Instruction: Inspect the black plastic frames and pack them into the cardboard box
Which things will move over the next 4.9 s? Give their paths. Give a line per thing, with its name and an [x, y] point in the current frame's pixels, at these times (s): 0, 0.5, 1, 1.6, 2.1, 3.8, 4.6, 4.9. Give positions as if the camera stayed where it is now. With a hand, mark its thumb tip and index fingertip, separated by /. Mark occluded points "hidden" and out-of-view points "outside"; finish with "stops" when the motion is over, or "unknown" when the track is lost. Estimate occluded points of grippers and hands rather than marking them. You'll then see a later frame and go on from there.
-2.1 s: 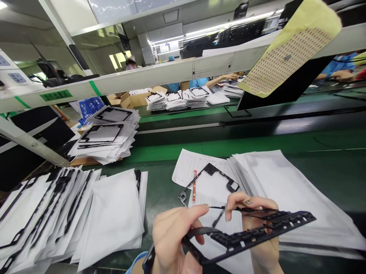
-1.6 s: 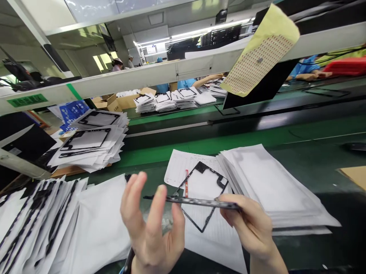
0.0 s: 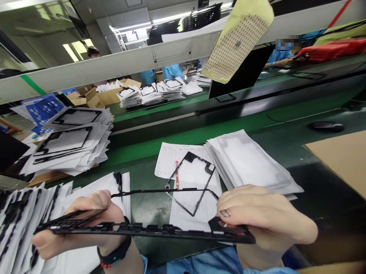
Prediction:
black plastic frame: hidden [152, 198] [168, 170] [173, 185] [165, 185] [119, 203] [166, 150] [165, 153]

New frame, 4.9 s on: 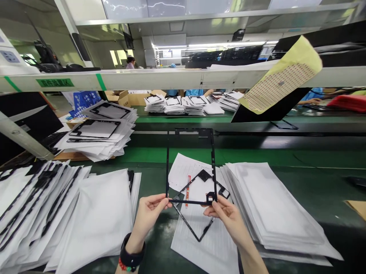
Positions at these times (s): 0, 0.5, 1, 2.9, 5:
black plastic frame: [191, 167] [102, 195] [96, 206] hidden hidden
black plastic frame: hidden hidden hidden [250, 231] [208, 225]
white foam sheet: [276, 204] [276, 204] [214, 195] [96, 225] [96, 225]
left hand: [171, 198]/[169, 196] [80, 229]/[75, 233] [146, 195]/[140, 185] [203, 249]/[218, 211] [134, 205]/[143, 205]

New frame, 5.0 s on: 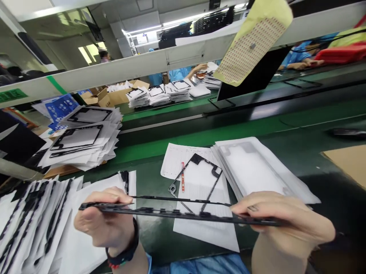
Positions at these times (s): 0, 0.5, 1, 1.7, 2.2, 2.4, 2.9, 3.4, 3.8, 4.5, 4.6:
black plastic frame: [180, 209] [178, 219] [158, 201] [191, 177] [193, 179] [191, 181] [180, 187] [153, 190] [170, 185] [179, 159] [182, 155]
right hand: [245, 216]/[249, 207] [243, 254]/[230, 234] [232, 214]/[209, 218] [250, 184]/[233, 167] [265, 191]/[233, 168] [264, 186]/[230, 167] [257, 189]/[230, 167] [211, 170]/[199, 165] [217, 168]/[203, 167] [208, 174]/[203, 179] [209, 172]/[205, 176]

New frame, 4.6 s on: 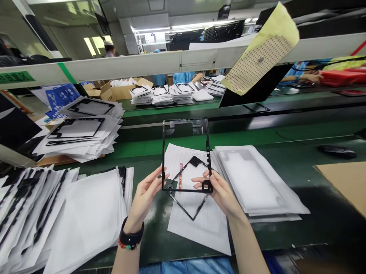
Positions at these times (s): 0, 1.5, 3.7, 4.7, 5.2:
black plastic frame: [186, 155] [89, 211] hidden hidden hidden
black plastic frame: hidden hidden [193, 254] [179, 229] [175, 227]
white foam sheet: [257, 180] [188, 194] [77, 233] stops
left hand: [160, 176]/[162, 166] [166, 188]/[166, 178] unknown
right hand: [210, 174]/[205, 177] [198, 189]/[197, 193] [236, 256]/[227, 256] [238, 236]/[237, 230] unknown

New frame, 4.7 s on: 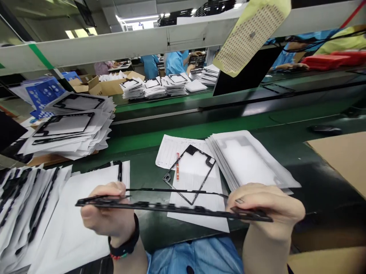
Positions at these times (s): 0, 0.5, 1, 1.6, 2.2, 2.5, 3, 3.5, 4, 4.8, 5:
black plastic frame: [174, 204] [171, 204] [168, 204] [185, 184] [206, 187] [201, 190] [148, 201] [188, 183] [182, 199] [154, 186] [163, 194]

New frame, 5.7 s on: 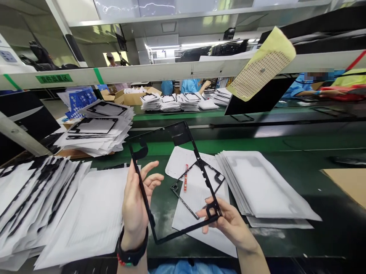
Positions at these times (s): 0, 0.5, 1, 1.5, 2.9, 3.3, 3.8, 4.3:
black plastic frame: [174, 180] [187, 168] [190, 180] [189, 178] [213, 218] [192, 189] [201, 196] [207, 200]
left hand: [140, 170]/[137, 155] [161, 187]/[163, 175] [162, 192]/[165, 181] [163, 201]/[164, 189] [165, 195]/[168, 195] [168, 214]/[171, 203] [165, 203]/[168, 197] [159, 193]/[160, 190]
right hand: [218, 218]/[205, 202] [214, 206]/[208, 193] [218, 219]/[209, 202] [213, 219]/[211, 211] [211, 201]/[203, 197] [227, 224]/[213, 208] [265, 238]/[224, 213] [272, 259]/[229, 203]

